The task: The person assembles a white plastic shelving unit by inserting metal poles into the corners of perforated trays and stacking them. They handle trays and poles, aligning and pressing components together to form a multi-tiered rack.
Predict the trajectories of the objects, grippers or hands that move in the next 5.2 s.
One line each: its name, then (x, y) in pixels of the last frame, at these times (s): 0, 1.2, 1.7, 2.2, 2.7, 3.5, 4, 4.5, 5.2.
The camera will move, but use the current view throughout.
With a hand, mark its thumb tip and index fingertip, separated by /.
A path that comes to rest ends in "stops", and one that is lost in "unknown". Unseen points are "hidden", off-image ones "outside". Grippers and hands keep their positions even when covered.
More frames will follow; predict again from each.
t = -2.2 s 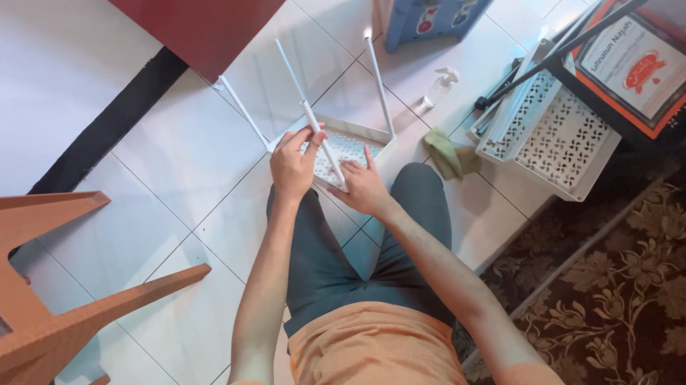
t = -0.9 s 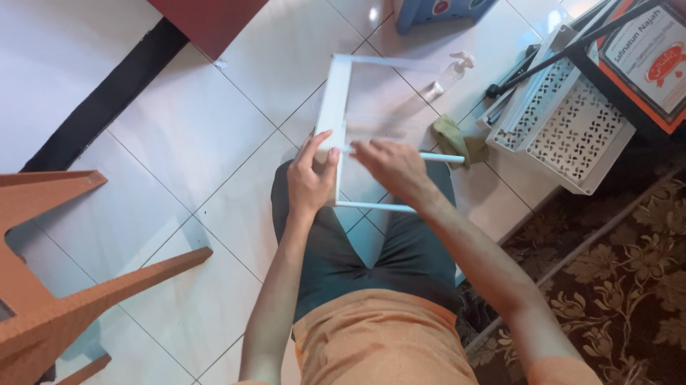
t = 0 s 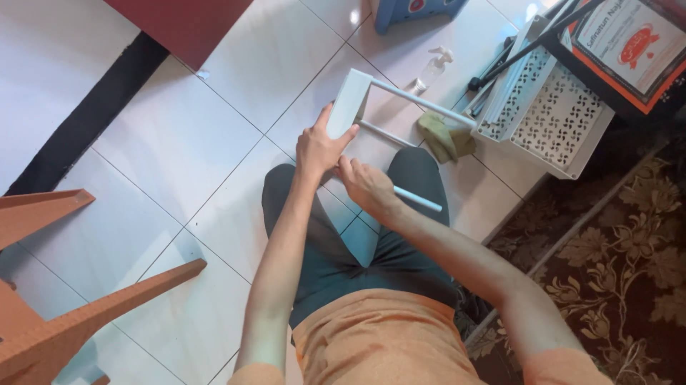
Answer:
white pole: (394, 190) (436, 189) (521, 123) (526, 102) hidden hidden hidden hidden hidden
white pole: (422, 103) (413, 87) (408, 98) (409, 99) (428, 121) (411, 123) (414, 120) (403, 115) (408, 122)
white pole: (386, 135) (406, 121) (409, 127) (411, 127) (396, 118) (381, 129) (380, 123) (382, 130) (391, 134)
white pole: hidden (375, 169) (377, 173) (379, 175) (373, 166) (365, 183) (368, 180) (359, 182) (366, 186)
left hand: (357, 126)/(334, 101) (348, 123)/(330, 105) (344, 135)/(325, 122) (342, 131)/(323, 124) (347, 139)/(331, 122) (356, 117)/(351, 88) stops
right hand: (339, 173)/(345, 167) (447, 175)/(452, 162) (488, 158)/(484, 152) (525, 116)/(543, 105) (408, 126)/(414, 99) (366, 101)/(373, 107) (368, 101)/(375, 99) (414, 120)/(408, 123) (423, 133)/(426, 124)

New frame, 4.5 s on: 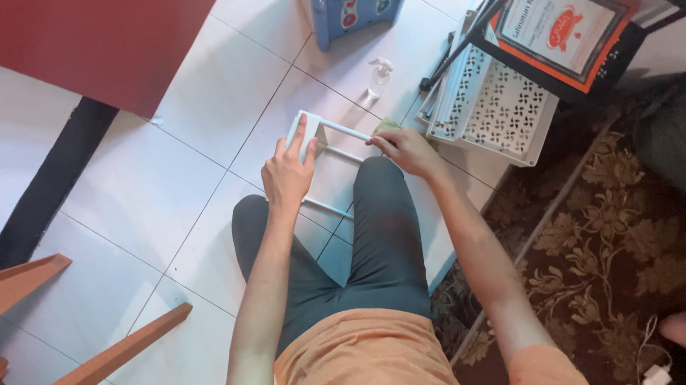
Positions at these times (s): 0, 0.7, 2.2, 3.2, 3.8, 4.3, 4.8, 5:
white perforated tray: (304, 144) (310, 151) (210, 151) (254, 122) (250, 121) (248, 122) (252, 117) (251, 116)
white pole: (344, 154) (354, 157) (289, 115) (309, 63) (297, 55) (294, 56) (299, 49) (298, 51)
white pole: (329, 209) (337, 211) (312, 58) (326, 150) (328, 141) (322, 141) (327, 136) (327, 136)
left hand: (314, 142)/(302, 116) (318, 144)/(306, 117) (200, 233)/(170, 228) (265, 115)/(237, 89) (260, 125)/(228, 92) (260, 125)/(227, 91) (262, 119)/(229, 87) (263, 120)/(229, 87)
right hand: (372, 140)/(369, 143) (385, 150)/(388, 141) (283, 70)/(285, 38) (290, 164)/(288, 154) (278, 160)/(281, 158) (275, 159)/(278, 158) (448, 40)/(498, 9) outside

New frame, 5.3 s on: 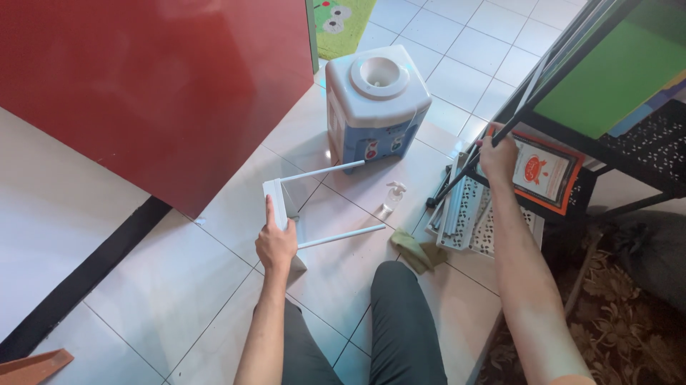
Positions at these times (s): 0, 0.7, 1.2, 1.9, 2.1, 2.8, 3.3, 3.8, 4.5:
white perforated tray: (280, 216) (278, 214) (280, 217) (282, 211) (282, 210) (280, 219) (283, 213) (281, 227) (288, 238)
white pole: (322, 171) (322, 172) (322, 171) (325, 169) (327, 171) (319, 169) (325, 171) (330, 186) (346, 242)
white pole: (341, 236) (341, 238) (345, 235) (346, 232) (346, 234) (361, 229) (449, 214) hidden hidden
left hand: (289, 222)/(266, 195) (288, 222)/(264, 195) (292, 220)/(267, 194) (296, 219)/(272, 192) (294, 218)/(272, 191) (288, 221)/(264, 195) (291, 222)/(269, 194) (291, 240)/(269, 211) (304, 231)/(297, 211)
right hand: (488, 136)/(490, 124) (308, 246)/(315, 245) (317, 247)/(314, 239) (323, 243)/(326, 237) (321, 244)/(325, 246) (346, 240)/(341, 234) (447, 215)/(456, 208) (377, 222)/(381, 199) (312, 222)/(310, 238)

